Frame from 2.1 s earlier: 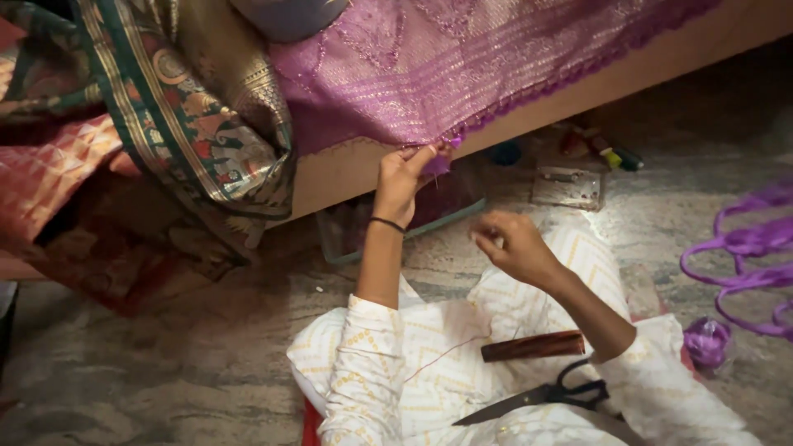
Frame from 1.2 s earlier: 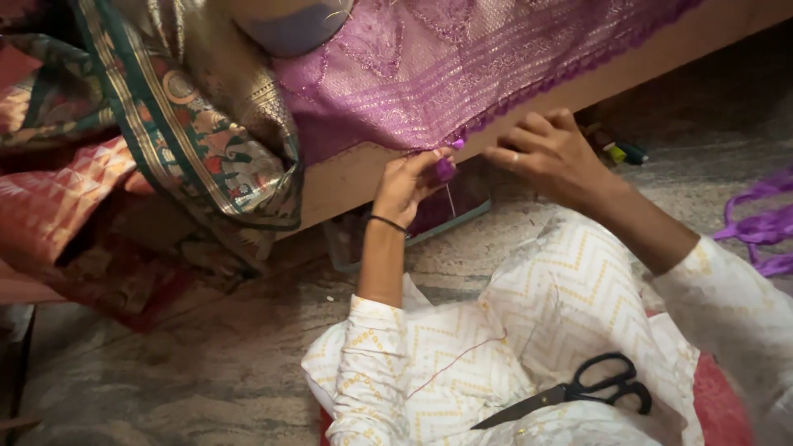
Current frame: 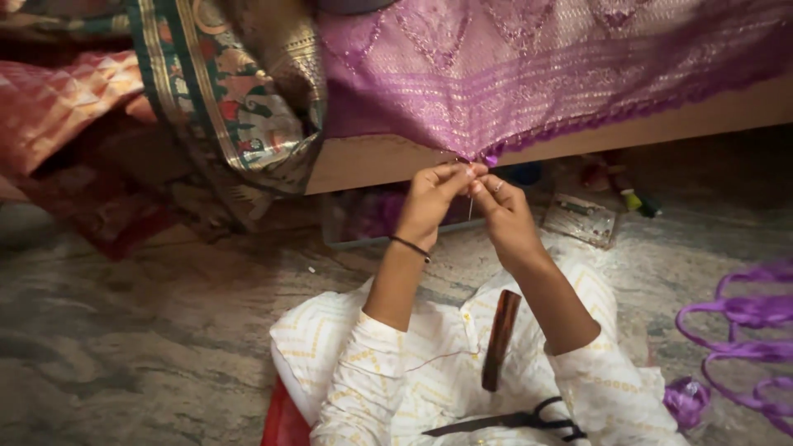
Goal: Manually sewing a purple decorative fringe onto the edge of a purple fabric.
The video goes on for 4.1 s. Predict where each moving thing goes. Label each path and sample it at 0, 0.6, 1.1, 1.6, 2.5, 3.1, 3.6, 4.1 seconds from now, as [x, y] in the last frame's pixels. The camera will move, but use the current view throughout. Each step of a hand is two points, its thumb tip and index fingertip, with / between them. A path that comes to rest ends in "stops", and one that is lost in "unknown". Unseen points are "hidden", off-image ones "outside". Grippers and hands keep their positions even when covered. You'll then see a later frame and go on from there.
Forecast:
small purple tassel: [470, 170] [463, 165] [456, 161] [457, 158] [454, 155] [457, 153] [460, 156] [454, 177]
needle with thin thread: [471, 206] [463, 201] [455, 196] [454, 196] hidden hidden hidden [452, 200]
left hand: [471, 171]/[482, 172] [464, 169]/[471, 171] [461, 166]/[469, 167] [459, 165]/[466, 167] [455, 162]/[460, 161] [458, 162]/[460, 162] [460, 164]/[460, 161] [453, 171]/[462, 173]
right hand: [474, 183]/[460, 181] [633, 174]/[625, 162] [634, 360]/[661, 350] [746, 385]/[699, 389] [766, 241]/[727, 240] unknown

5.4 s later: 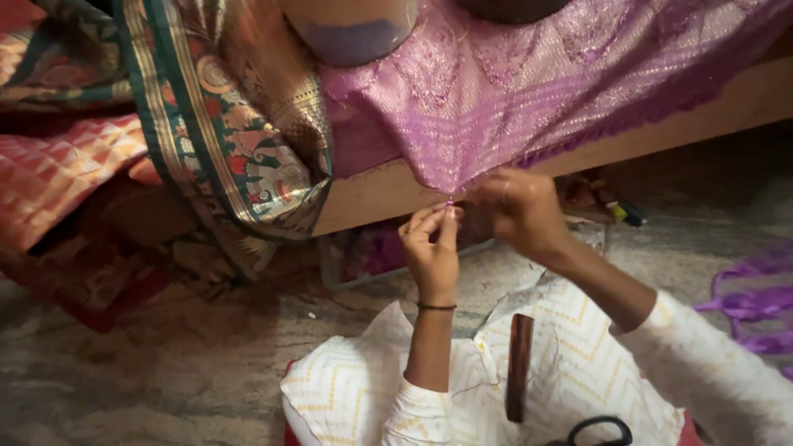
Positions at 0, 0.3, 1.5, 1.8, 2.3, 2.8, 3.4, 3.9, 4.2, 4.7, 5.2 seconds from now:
small purple tassel: [450, 206] [454, 205] [457, 197] [457, 199] [450, 197] [453, 200] [451, 204] [449, 208] [452, 203] [459, 205] [466, 197]
needle with thin thread: hidden hidden [461, 233] [482, 208] [456, 231] [472, 209] hidden hidden hidden hidden hidden
left hand: [453, 213]/[456, 211] [456, 212]/[458, 209] [460, 206]/[466, 204] [460, 204]/[462, 203] [453, 207]/[460, 204] [456, 207]/[456, 204] [455, 214]/[448, 203] [452, 215]/[456, 215] [455, 212]/[461, 212] [462, 211]/[461, 210] [469, 203]/[464, 209]
right hand: [480, 207]/[465, 194] [467, 213]/[460, 204] [466, 214]/[460, 196] [505, 218]/[497, 204] [463, 207]/[460, 195] [505, 223]/[484, 209] [444, 203]/[439, 190] [465, 205]/[457, 199] [461, 215]/[453, 208] [484, 219]/[480, 210] [483, 205]/[479, 194]

